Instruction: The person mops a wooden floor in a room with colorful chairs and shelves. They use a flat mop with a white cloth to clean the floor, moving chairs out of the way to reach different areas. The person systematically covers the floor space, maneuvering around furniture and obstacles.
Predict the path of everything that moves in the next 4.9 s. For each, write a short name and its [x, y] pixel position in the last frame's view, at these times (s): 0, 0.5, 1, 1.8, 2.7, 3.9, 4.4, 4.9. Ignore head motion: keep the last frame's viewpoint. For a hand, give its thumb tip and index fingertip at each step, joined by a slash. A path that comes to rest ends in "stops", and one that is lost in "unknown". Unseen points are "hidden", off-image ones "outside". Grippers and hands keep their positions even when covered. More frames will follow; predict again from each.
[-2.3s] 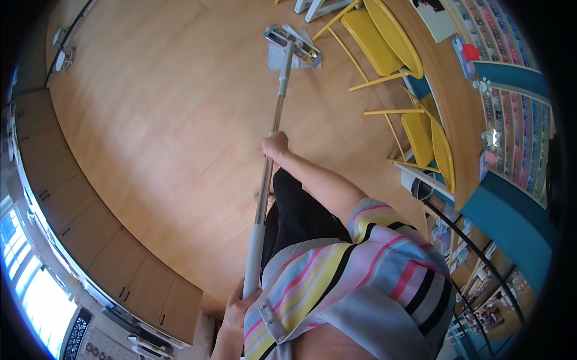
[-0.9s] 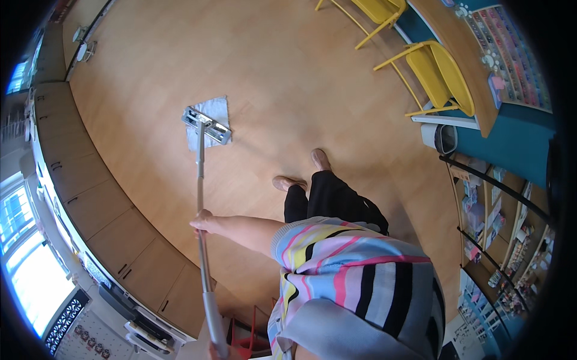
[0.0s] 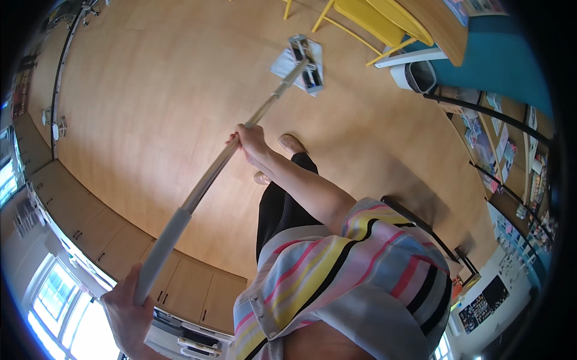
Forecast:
flat mop with white cloth: [243, 130] [280, 186] [218, 260] [184, 292] [254, 307] [225, 320] [212, 269] [235, 284]
left hand: [142, 295]/[140, 266] [208, 280]/[205, 264] [217, 336]/[209, 329] [210, 331]/[211, 325] [298, 342]/[300, 339] outside [216, 323]/[214, 325] [246, 338]/[243, 339]
right hand: [237, 128]/[238, 132] [294, 155]/[294, 159] [225, 234]/[230, 238] [187, 276]/[187, 275] [261, 296]/[263, 295] [232, 311]/[235, 312] [219, 232]/[224, 233] [244, 256]/[249, 257]

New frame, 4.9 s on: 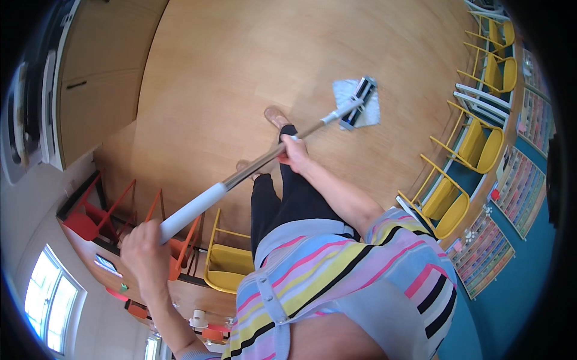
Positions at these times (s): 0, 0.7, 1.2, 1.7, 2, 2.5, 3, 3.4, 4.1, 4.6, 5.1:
flat mop with white cloth: [279, 150] [163, 253] [173, 242] [336, 221] [368, 229] [325, 241] [210, 262] [191, 254] [171, 233] [175, 213] [197, 210]
left hand: [160, 236]/[160, 235] [188, 346]/[185, 347] [161, 359]/outside [239, 344]/[252, 351] [325, 295]/[337, 298] [250, 310]/[256, 308] [220, 350]/[213, 349] [241, 328]/[242, 325] [230, 325]/[233, 324] [252, 279]/[259, 272] [309, 286]/[315, 279]
right hand: [285, 137]/[283, 144] [164, 243]/[169, 247] [163, 236]/[164, 238] [318, 187]/[314, 190] [358, 196]/[355, 197] [320, 211]/[317, 214] [208, 252]/[213, 258] [200, 246]/[203, 246] [183, 237]/[186, 238] [183, 203]/[188, 202] [216, 211]/[225, 207]

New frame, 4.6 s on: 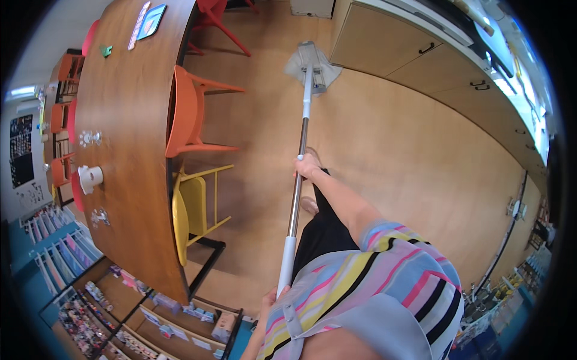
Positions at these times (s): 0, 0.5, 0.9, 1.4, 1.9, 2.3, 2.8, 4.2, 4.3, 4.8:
flat mop with white cloth: [299, 166] [297, 186] [283, 127] [287, 111] [308, 237] [299, 253] [269, 225] [254, 306] [259, 296] [308, 252]
left hand: [285, 290]/[290, 290] [286, 327]/[293, 327] [296, 257]/[304, 263] [313, 215]/[322, 220] [332, 337]/[340, 335] [327, 349]/[335, 348] [296, 313]/[305, 308] outside outside [289, 328]/[283, 327]
right hand: [295, 162]/[297, 168] [289, 201]/[296, 209] [280, 136]/[286, 142] [283, 109]/[291, 113] [308, 237]/[314, 237] [299, 252]/[307, 254] [268, 202]/[275, 205] [250, 306]/[254, 310] [256, 292]/[259, 296] [311, 221]/[314, 224]

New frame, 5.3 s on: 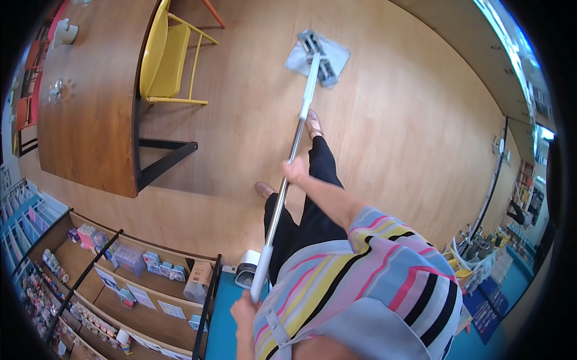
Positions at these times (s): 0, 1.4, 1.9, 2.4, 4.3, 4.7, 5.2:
flat mop with white cloth: [291, 162] [317, 125] [236, 207] [164, 250] [189, 232] [159, 223] [235, 246]
left hand: [260, 302]/[251, 300] [280, 223]/[273, 220] [191, 312]/[187, 307] [128, 350]/[123, 349] [102, 287]/[100, 284] [57, 272]/[54, 264] [127, 270]/[127, 266]
right hand: [284, 164]/[289, 171] [321, 103]/[322, 107] [235, 200]/[237, 207] [151, 259]/[154, 267] [176, 226]/[171, 235] [138, 218]/[136, 219] [239, 229]/[235, 230]

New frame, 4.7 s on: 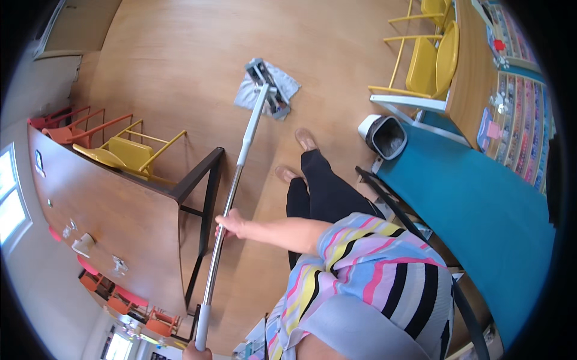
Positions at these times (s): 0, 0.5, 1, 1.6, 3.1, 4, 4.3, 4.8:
flat mop with white cloth: [231, 198] [281, 112] [327, 114] [244, 243] [266, 273] [280, 276] [241, 292] [223, 318]
left hand: [206, 352]/[199, 347] [222, 260]/[218, 256] [287, 233]/[281, 231] [235, 346]/[230, 344] [229, 351]/[225, 350] [256, 333]/[251, 332] [237, 343]/[232, 343] outside
right hand: [217, 220]/[220, 224] [275, 107]/[274, 112] [323, 102]/[324, 107] [237, 250]/[242, 255] [258, 278]/[259, 279] [286, 243]/[282, 248] [242, 268]/[241, 273] [221, 314]/[223, 318]

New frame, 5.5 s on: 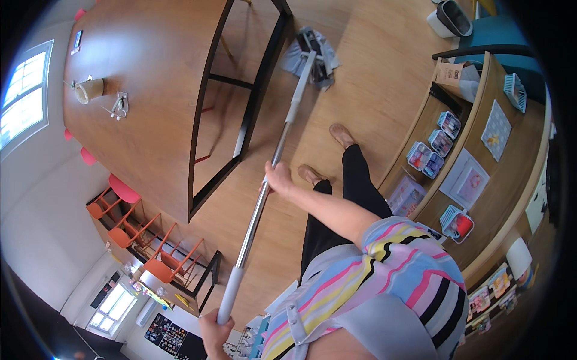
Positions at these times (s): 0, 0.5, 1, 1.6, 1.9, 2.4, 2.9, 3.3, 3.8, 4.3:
flat mop with white cloth: [271, 171] [286, 172] [255, 259] [243, 248] [282, 201] [351, 198] [261, 237] [214, 256] [254, 266] [271, 269]
left hand: [232, 320]/[226, 316] [270, 292]/[267, 289] [255, 347]/[254, 344] [204, 342]/[201, 341] [210, 302]/[208, 298] [268, 280]/[266, 276] [200, 304]/[198, 301] [186, 330]/[183, 328] [195, 327]/[194, 324] [217, 314]/[216, 312]
right hand: [268, 161]/[268, 177] [288, 143]/[288, 155] [259, 247]/[262, 254] [241, 243]/[243, 248] [283, 188]/[282, 193] [355, 172]/[353, 178] [260, 222]/[259, 227] [208, 250]/[210, 252] [250, 251]/[250, 253] [281, 244]/[280, 246]

